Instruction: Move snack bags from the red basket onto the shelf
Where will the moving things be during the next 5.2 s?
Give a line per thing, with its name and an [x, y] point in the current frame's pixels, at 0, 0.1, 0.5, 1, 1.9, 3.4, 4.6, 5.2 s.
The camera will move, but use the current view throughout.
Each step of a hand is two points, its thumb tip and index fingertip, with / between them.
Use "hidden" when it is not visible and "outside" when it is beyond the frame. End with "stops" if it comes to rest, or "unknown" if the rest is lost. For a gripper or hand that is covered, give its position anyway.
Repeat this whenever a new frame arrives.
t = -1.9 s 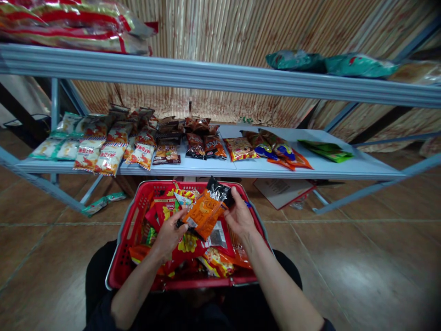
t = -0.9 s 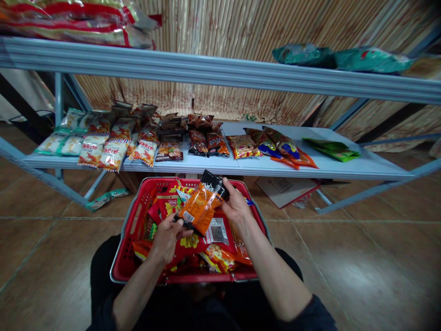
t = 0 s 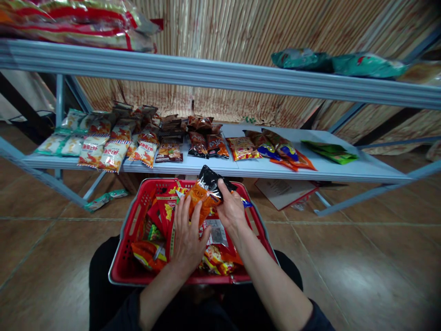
orange and black snack bag: [203, 195] [203, 195] [183, 195] [183, 197] [204, 194] [208, 144] [204, 144] [203, 147]
left hand: [207, 224]/[201, 202] [210, 223]/[200, 200] [192, 206]/[174, 188] [182, 198]/[181, 190] [200, 212]/[199, 205] [201, 154]/[194, 148] [196, 147]/[195, 146] [188, 148]/[191, 149]
right hand: [219, 179]/[218, 183] [216, 180]/[214, 183] [199, 192]/[199, 177] [200, 208]/[196, 204] [213, 204]/[209, 199] [210, 145]/[210, 145] [207, 150]/[211, 141] [212, 146]/[210, 138]

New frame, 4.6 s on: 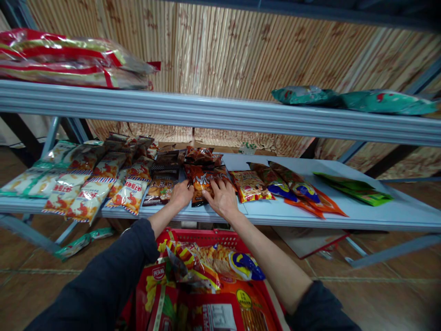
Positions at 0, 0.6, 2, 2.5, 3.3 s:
left hand: [192, 186]/[191, 184] [182, 187]/[186, 187] [181, 185]/[186, 183] [181, 185]/[186, 182] [200, 208]/[197, 193]
right hand: [205, 191]/[210, 180] [211, 185]/[209, 175] [212, 184]/[209, 178] [216, 179]/[212, 173] [211, 182]/[214, 173]

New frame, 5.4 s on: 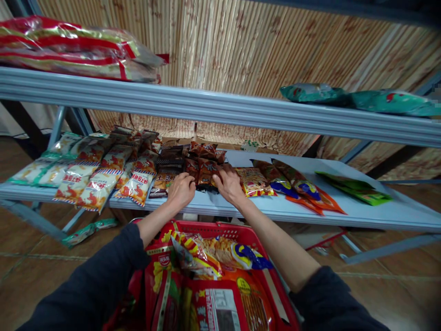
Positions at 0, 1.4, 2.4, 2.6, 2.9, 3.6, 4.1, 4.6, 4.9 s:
orange and black snack bag: [208, 176] hidden [211, 180] [210, 182] [215, 181] [217, 183] [213, 179] stops
left hand: [193, 183]/[195, 181] [190, 181]/[192, 173] [192, 178]/[193, 176] [201, 172]/[200, 170] [209, 178]/[205, 166] [212, 182]/[210, 172] [213, 184]/[209, 172] [210, 184]/[206, 170] [208, 186]/[203, 171]

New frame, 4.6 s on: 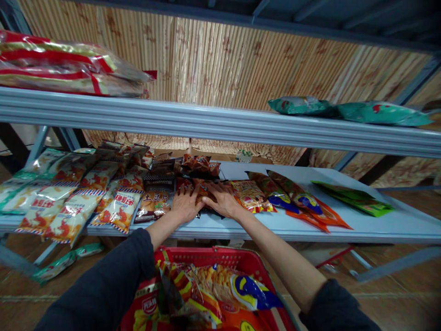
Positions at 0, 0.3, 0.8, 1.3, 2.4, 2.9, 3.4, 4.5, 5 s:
red snack bag with yellow sticks picture: hidden hidden hidden outside outside outside outside outside [196, 330]
left hand: [203, 201]/[197, 185] [200, 203]/[195, 186] [199, 201]/[197, 190] [197, 202]/[194, 192] [192, 203]/[196, 207] [193, 212]/[194, 209] [183, 243]/[189, 243] [171, 260]/[172, 260] [110, 317]/[116, 314]
right hand: [203, 199]/[203, 184] [205, 209]/[200, 189] [205, 207]/[201, 191] [222, 200]/[222, 189] [227, 202]/[219, 197] [224, 201]/[218, 195] [221, 234]/[213, 227] outside outside/[191, 308]

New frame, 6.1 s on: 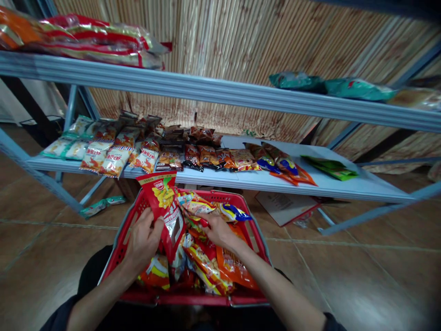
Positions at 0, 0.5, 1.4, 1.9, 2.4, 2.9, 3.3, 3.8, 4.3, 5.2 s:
orange and black snack bag: hidden hidden hidden hidden hidden hidden [159, 204] [138, 191] [187, 210] [197, 237]
red snack bag with yellow sticks picture: [195, 226] [192, 225] hidden hidden [232, 240] [223, 247] [222, 247] [219, 226] hidden hidden
red snack bag with yellow sticks picture: [167, 213] [174, 231] [187, 220] [195, 221] [206, 213] [205, 219] [205, 222] [194, 230] [203, 241] [203, 241]
red snack bag with yellow sticks picture: [155, 220] [155, 220] [155, 220] [164, 218] [166, 233] [171, 235] [171, 250] stops
left hand: [161, 217]/[166, 217] [173, 228]/[178, 226] [183, 226]/[191, 234] [160, 219]/[164, 221] [167, 226]/[168, 226] [166, 222]/[163, 217] [153, 216]/[152, 218] [126, 197]/[125, 208] unknown
right hand: [204, 227]/[193, 212] [196, 228]/[188, 209] [191, 228]/[192, 210] [204, 216]/[199, 210] [215, 212]/[211, 205] [213, 221]/[211, 210] [210, 221]/[206, 209] [211, 245]/[192, 228] [211, 210]/[201, 206] [202, 201]/[200, 204]

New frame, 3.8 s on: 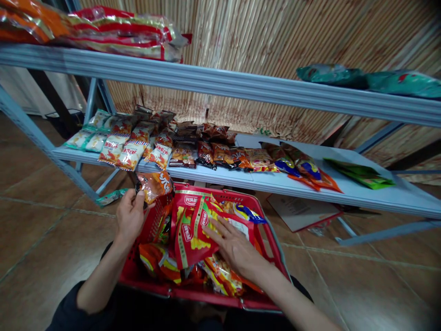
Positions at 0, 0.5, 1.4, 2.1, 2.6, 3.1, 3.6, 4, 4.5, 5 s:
orange and black snack bag: [154, 187] [201, 208] [212, 237] [217, 230] [213, 217] [210, 205] [223, 198] [212, 194] [217, 195] [210, 199]
red snack bag with yellow sticks picture: [207, 229] [219, 242] stops
right hand: [224, 246]/[206, 227] [227, 211]/[215, 205] [218, 201]/[215, 203] [226, 194]/[227, 198] [225, 190]/[219, 193] [217, 210]/[214, 206] [228, 203]/[228, 202] [221, 211]/[222, 202] [225, 220]/[224, 207] [227, 219]/[222, 206]

